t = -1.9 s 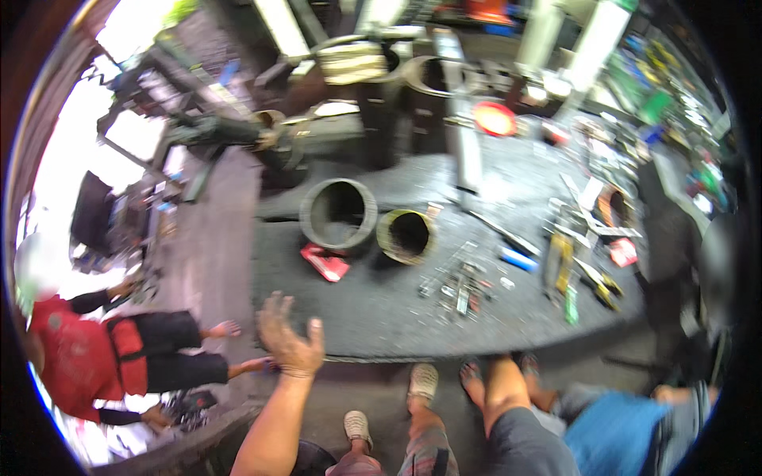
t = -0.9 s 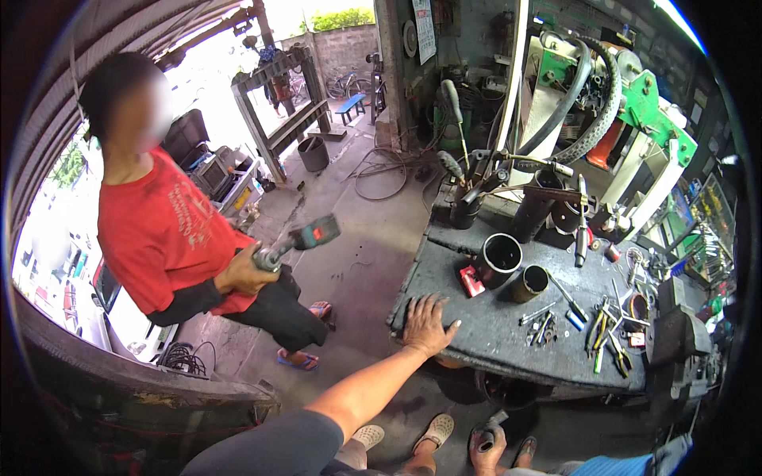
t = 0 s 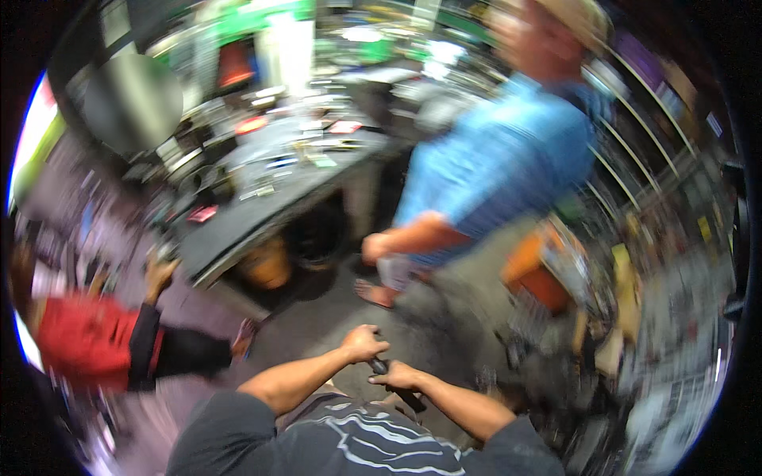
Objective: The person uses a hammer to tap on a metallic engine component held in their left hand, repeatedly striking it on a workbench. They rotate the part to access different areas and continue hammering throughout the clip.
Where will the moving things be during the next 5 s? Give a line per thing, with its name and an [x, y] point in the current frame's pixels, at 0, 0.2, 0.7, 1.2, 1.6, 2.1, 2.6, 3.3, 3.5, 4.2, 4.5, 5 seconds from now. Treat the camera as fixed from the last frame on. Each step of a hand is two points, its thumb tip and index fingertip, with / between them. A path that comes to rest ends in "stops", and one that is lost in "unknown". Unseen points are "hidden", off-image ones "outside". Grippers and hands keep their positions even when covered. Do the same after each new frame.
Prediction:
short-handled steel sledge hammer: [381, 368] [440, 374] [532, 297] [551, 222] [535, 162] [503, 122] [470, 104] stops
silver alternator: hidden hidden [463, 80] [463, 80] [463, 80] [463, 80] [456, 80] [453, 84] stops
left hand: [387, 346]/[376, 338] [438, 353]/[428, 340] [377, 352]/[358, 343] [454, 297]/[434, 298] [470, 229]/[455, 231] [457, 111]/[440, 101] [453, 110]/[437, 105] [445, 113]/[433, 105] stops
right hand: [369, 380]/[378, 379] [437, 395]/[444, 394] [526, 303]/[524, 297] [548, 226]/[545, 222] [534, 166]/[531, 166] [504, 123]/[501, 126] [471, 102]/[472, 112] [464, 102]/[461, 107] stops

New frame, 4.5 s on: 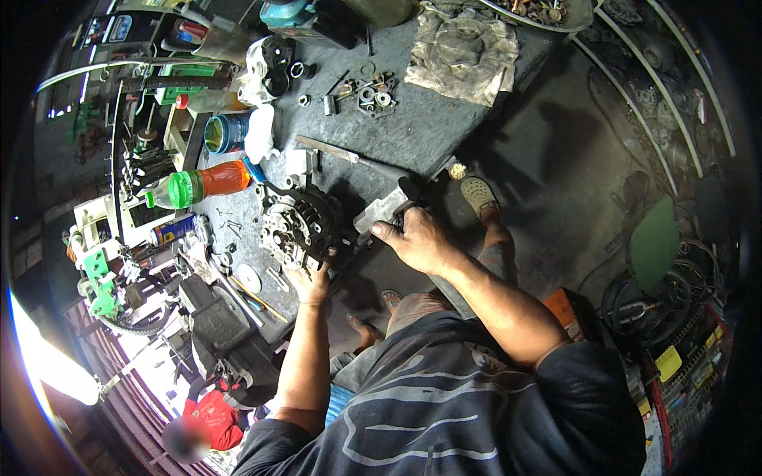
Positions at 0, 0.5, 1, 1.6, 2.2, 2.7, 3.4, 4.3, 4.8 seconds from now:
short-handled steel sledge hammer: [388, 208] [385, 217] [389, 230] [399, 219] [331, 153] [291, 167] [317, 150] [341, 163] [303, 167]
silver alternator: [300, 226] [299, 227] [297, 227] [299, 230] [312, 220] [312, 221] [318, 219] stops
left hand: [328, 254]/[309, 236] [328, 254]/[311, 238] [325, 254]/[311, 238] [339, 252]/[323, 241] [318, 231]/[326, 221] [320, 225]/[324, 217] [329, 235]/[350, 235] [320, 232]/[320, 222] [324, 232]/[319, 221]
right hand: [369, 228]/[380, 217] [371, 235]/[380, 222] [375, 252]/[388, 243] [382, 240]/[406, 231] [339, 179]/[328, 134] [302, 194]/[291, 150] [324, 179]/[323, 133] [344, 192]/[348, 147] [310, 193]/[313, 148]

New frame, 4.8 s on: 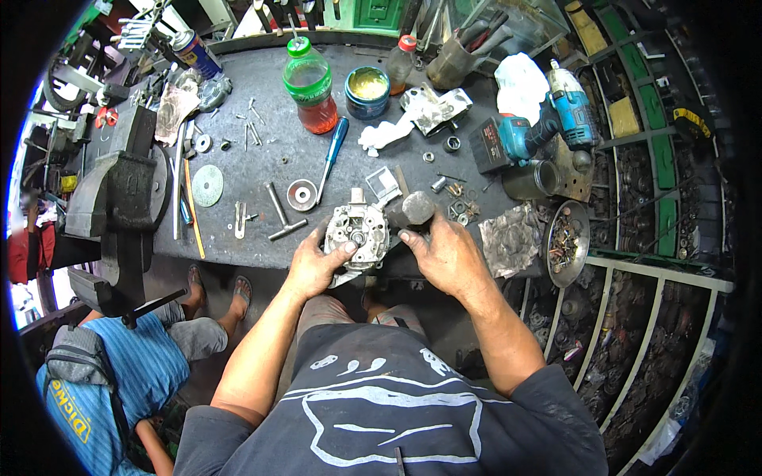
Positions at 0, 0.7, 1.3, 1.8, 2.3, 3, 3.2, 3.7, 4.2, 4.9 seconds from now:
short-handled steel sledge hammer: [412, 211] [429, 233] [422, 241] [426, 241] [440, 254] [421, 259] [427, 242] [421, 235] [434, 263] [418, 242]
silver alternator: [358, 236] [357, 236] [355, 234] [354, 235] [350, 232] [360, 232] [363, 228] [363, 229] [342, 229] [348, 232]
left hand: [355, 247]/[332, 221] [357, 246]/[327, 229] [341, 231]/[333, 216] [343, 233]/[329, 215] [335, 269]/[291, 251] [368, 265]/[329, 204] [373, 263]/[332, 205] [372, 266]/[332, 209] [336, 237]/[304, 190] [349, 232]/[318, 213]
right hand: [405, 234]/[425, 207] [416, 253]/[437, 225] [411, 262]/[433, 231] [413, 261]/[434, 232] [429, 273]/[445, 249] [412, 280]/[431, 243] [411, 262]/[434, 222] [410, 255]/[430, 226] [424, 280]/[437, 262] [409, 262]/[425, 234]

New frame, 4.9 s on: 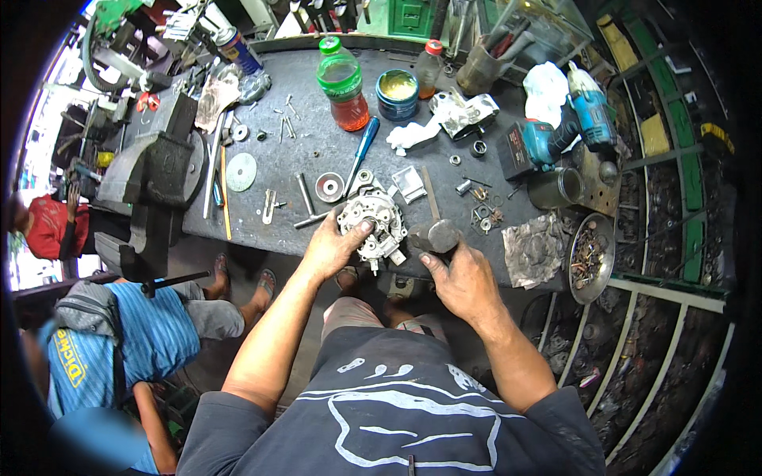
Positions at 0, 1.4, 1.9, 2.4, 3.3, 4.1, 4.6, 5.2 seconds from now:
short-handled steel sledge hammer: [436, 238] [446, 253] [455, 231] [432, 207] [433, 216] [433, 220] [429, 218] [444, 201]
left hand: [370, 224]/[344, 206] [364, 216]/[348, 202] [358, 238]/[340, 189] [351, 212]/[354, 204] [357, 211]/[349, 201] [374, 239]/[348, 204] [375, 241]/[349, 206] [363, 226]/[344, 204]
right hand: [425, 257]/[444, 232] [437, 271]/[454, 252] [443, 251]/[462, 222] [423, 228]/[445, 200] [423, 237]/[445, 214] [421, 240]/[443, 218] [418, 241]/[441, 217] [432, 222]/[451, 191]

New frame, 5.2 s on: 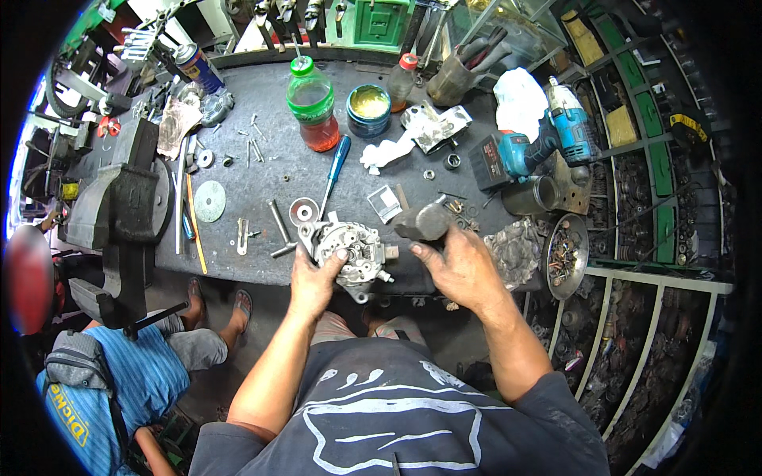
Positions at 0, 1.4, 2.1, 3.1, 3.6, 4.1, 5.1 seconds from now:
short-handled steel sledge hammer: [425, 224] [423, 247] [409, 233] [404, 223] [401, 227] [402, 229] [392, 223]
left hand: [344, 252]/[320, 229] [341, 245]/[328, 214] [350, 268]/[324, 229] [326, 256]/[327, 238] [330, 253]/[327, 236] [330, 257]/[326, 238] [353, 286]/[317, 240]
right hand: [416, 247]/[431, 213] [415, 267]/[431, 244] [402, 256]/[422, 221] [398, 248]/[416, 214] [392, 250]/[414, 218] [395, 252]/[416, 225] [390, 248]/[405, 220]

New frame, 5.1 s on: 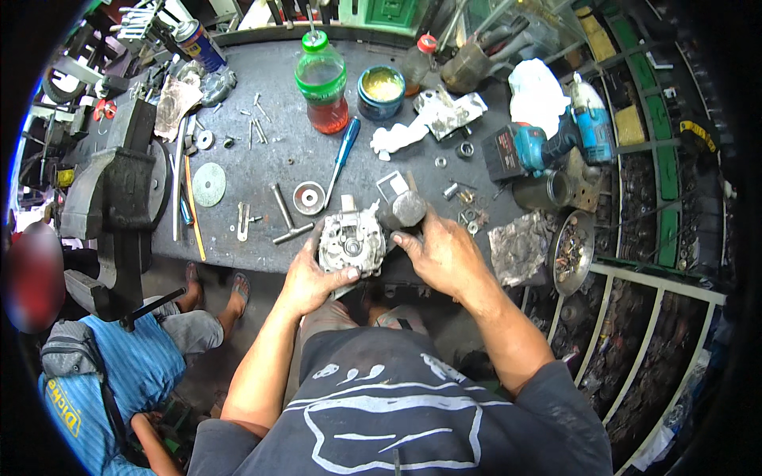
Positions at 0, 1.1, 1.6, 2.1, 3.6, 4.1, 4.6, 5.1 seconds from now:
short-handled steel sledge hammer: [404, 211] [422, 226] [420, 231] [439, 232] [403, 223] [409, 222] [410, 222] [432, 242]
left hand: [360, 276]/[323, 225] [323, 216]/[332, 209] [325, 217]/[328, 209] [337, 256]/[312, 216] [338, 245]/[328, 226] [340, 246]/[325, 226] [339, 248]/[326, 230] [346, 291]/[306, 239]
right hand: [401, 237]/[417, 208] [414, 250]/[427, 222] [410, 253]/[429, 218] [427, 253]/[442, 226] [400, 245]/[418, 211] [398, 245]/[419, 209] [403, 246]/[418, 228] [423, 263]/[439, 236]

